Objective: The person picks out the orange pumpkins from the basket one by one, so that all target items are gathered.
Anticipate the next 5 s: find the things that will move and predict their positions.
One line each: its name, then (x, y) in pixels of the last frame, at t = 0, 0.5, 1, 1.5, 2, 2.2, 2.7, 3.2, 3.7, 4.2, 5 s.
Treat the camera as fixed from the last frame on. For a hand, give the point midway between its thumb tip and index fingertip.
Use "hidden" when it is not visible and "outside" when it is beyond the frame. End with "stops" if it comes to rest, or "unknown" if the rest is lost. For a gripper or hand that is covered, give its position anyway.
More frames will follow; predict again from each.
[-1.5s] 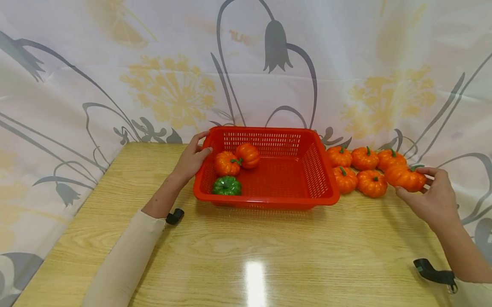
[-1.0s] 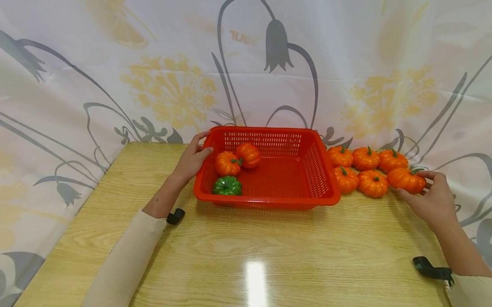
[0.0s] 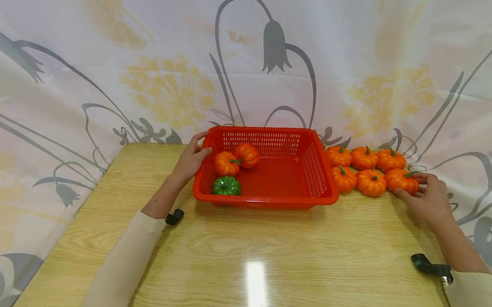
right hand: (406, 182) (408, 182) (409, 173) (379, 165) (351, 161) (338, 160) (308, 158) (292, 153) (277, 143) (259, 138) (251, 152)

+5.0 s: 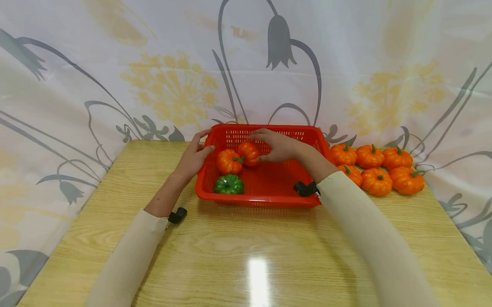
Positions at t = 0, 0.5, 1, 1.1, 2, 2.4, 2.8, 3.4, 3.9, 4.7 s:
orange toy pumpkin: (249, 153) (252, 156) (256, 159) (256, 159) (256, 149) (258, 153) (266, 161) (274, 171) (283, 183) (301, 196)
right hand: (254, 150) (252, 156) (255, 159) (255, 159) (256, 148) (259, 153) (269, 160) (279, 170) (289, 182) (309, 195)

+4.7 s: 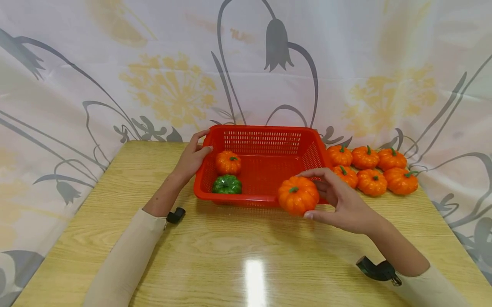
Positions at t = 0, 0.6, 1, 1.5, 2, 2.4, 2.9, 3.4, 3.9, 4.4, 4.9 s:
orange toy pumpkin: (298, 196) (297, 206) (306, 212) (317, 216) (339, 212) (356, 207) (362, 199) (351, 203) (346, 206) (346, 202) (346, 202)
right hand: (306, 195) (309, 205) (313, 209) (326, 215) (346, 211) (362, 208) (370, 201) (357, 203) (351, 207) (356, 202) (355, 182)

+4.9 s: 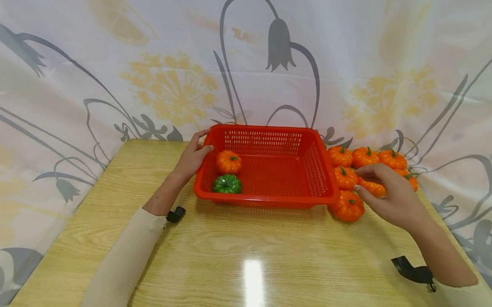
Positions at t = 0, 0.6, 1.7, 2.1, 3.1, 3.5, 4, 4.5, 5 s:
orange toy pumpkin: (228, 163) (228, 163) (228, 163) (228, 163) (229, 163) (235, 164) (238, 163) (236, 158) (239, 158)
right hand: (356, 183) (315, 174) (251, 147) (234, 146) (230, 163) (229, 158) (232, 164) (231, 159) (233, 160)

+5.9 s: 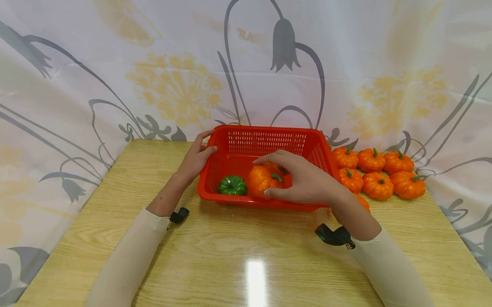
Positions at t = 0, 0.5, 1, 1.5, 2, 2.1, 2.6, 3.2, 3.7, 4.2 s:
orange toy pumpkin: (265, 181) (287, 188) (316, 196) (344, 200) (366, 194) (370, 193) (386, 196) (391, 204) (387, 210) (388, 209)
right hand: (261, 179) (283, 186) (310, 195) (338, 197) (362, 190) (365, 188) (378, 190) (383, 199) (379, 204) (383, 203)

